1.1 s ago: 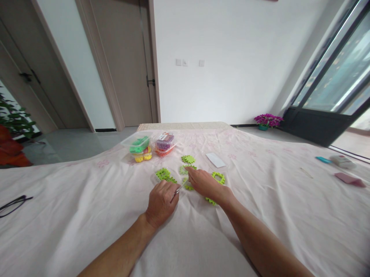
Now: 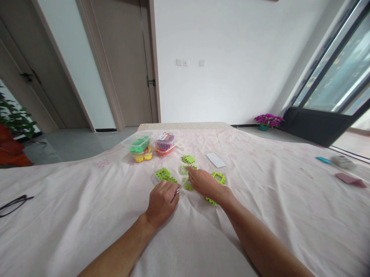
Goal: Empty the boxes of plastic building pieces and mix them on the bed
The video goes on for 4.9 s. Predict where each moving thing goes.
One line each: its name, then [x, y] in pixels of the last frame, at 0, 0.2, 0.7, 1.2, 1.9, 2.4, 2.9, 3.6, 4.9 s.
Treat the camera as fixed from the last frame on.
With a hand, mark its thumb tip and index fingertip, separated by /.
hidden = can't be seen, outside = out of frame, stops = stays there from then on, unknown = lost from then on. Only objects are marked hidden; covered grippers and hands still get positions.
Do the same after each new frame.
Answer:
lime green toothed square piece: [190, 185] [190, 185] [190, 185] [190, 185] [190, 182] [196, 177] stops
lime green toothed frame piece: [186, 170] [186, 170] [186, 170] [186, 170] [188, 170] [194, 168] stops
left hand: [178, 191]/[180, 190] [178, 191]/[180, 190] [177, 191]/[180, 190] [176, 190]/[179, 188] [174, 189]/[178, 188] [177, 192]/[181, 190] [177, 192]/[180, 190] [178, 193]/[181, 189] [178, 188]/[178, 181]
right hand: [193, 178]/[187, 173] [193, 178]/[187, 173] [192, 177]/[186, 170] [189, 172]/[185, 171] [188, 181]/[185, 176] [194, 176]/[191, 171] [195, 175]/[192, 172] [195, 174]/[191, 172] [201, 174]/[194, 169]

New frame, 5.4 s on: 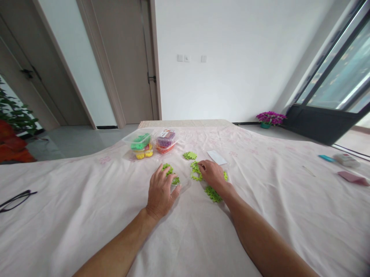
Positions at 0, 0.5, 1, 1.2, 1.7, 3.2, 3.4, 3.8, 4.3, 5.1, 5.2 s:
right hand: [201, 165]/[199, 168] [195, 171]/[193, 171] [199, 168]/[196, 168] [199, 164]/[195, 164] [197, 170]/[191, 167] [196, 172]/[191, 169] [196, 172]/[191, 169] [195, 172]/[191, 170] [196, 172]/[190, 170] [197, 165]/[193, 163] [197, 164]/[194, 162]

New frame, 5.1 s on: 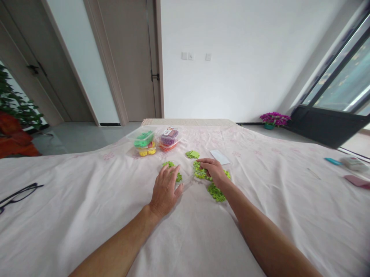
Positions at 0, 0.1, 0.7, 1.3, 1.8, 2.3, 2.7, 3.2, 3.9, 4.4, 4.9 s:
lime green toothed frame piece: [200, 167] [200, 167] [195, 162] [187, 176] stops
lime green toothed square piece: [200, 174] [200, 174] [200, 174] [200, 174] [200, 174] [201, 173] [200, 168] [195, 165] [192, 166] [189, 174] [191, 170]
left hand: [181, 183]/[180, 167] [181, 183]/[180, 166] [190, 191]/[187, 185] [189, 191]/[190, 186] [186, 186]/[185, 180] [181, 182]/[182, 174] [183, 184]/[185, 177] [183, 186]/[184, 180] [188, 189]/[187, 187] [192, 192]/[192, 187] [188, 184]/[188, 180]
right hand: [200, 164]/[197, 162] [201, 163]/[197, 161] [197, 160]/[196, 152] [194, 169]/[186, 166] [209, 164]/[204, 162] [205, 177]/[201, 175] [205, 172]/[201, 172] [202, 168]/[198, 168] [197, 170]/[195, 170] [196, 173]/[193, 175] [197, 170]/[192, 171]

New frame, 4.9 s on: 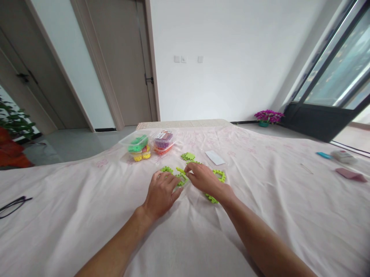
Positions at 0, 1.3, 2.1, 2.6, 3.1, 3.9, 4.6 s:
right hand: [190, 173]/[186, 173] [185, 176]/[184, 177] [185, 167]/[186, 171] [185, 168]/[186, 172] [187, 169]/[181, 170] [197, 164]/[191, 163] [193, 172]/[192, 172]

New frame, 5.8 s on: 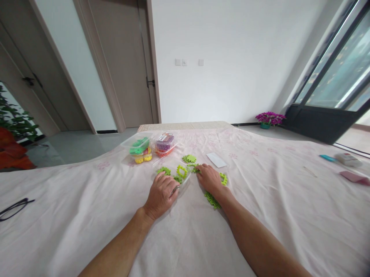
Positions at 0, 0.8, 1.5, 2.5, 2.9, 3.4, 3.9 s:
lime green toothed frame piece: [194, 168] [195, 168] [175, 167] [174, 174] stops
right hand: [199, 173]/[196, 170] [199, 170]/[196, 168] [184, 172]/[179, 172] [189, 170]/[184, 167] [190, 171]/[183, 169] [191, 173]/[183, 172] [190, 177]/[182, 177]

